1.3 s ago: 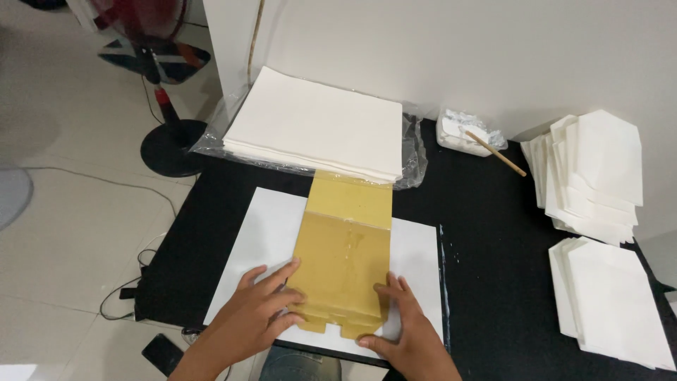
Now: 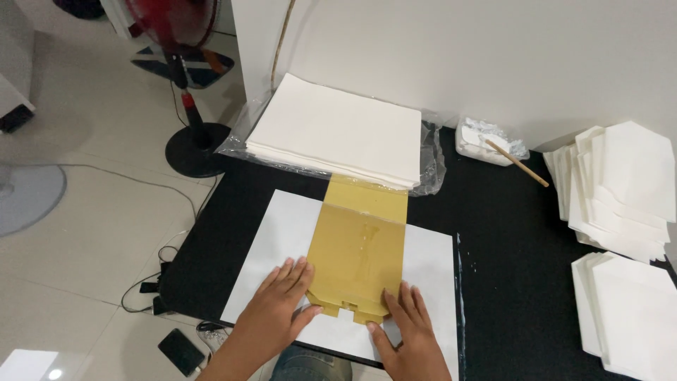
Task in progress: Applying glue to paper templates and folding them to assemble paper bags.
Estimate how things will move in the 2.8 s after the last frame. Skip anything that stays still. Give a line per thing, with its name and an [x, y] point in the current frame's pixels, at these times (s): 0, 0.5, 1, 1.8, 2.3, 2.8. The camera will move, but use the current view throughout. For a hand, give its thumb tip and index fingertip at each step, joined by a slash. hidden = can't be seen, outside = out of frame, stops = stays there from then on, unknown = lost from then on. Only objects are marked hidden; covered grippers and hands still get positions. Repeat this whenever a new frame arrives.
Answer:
left hand: [319, 312]/[312, 268] [319, 312]/[310, 268] [319, 310]/[313, 270] [318, 308]/[310, 267] [317, 308]/[310, 267] [289, 288]/[256, 252]

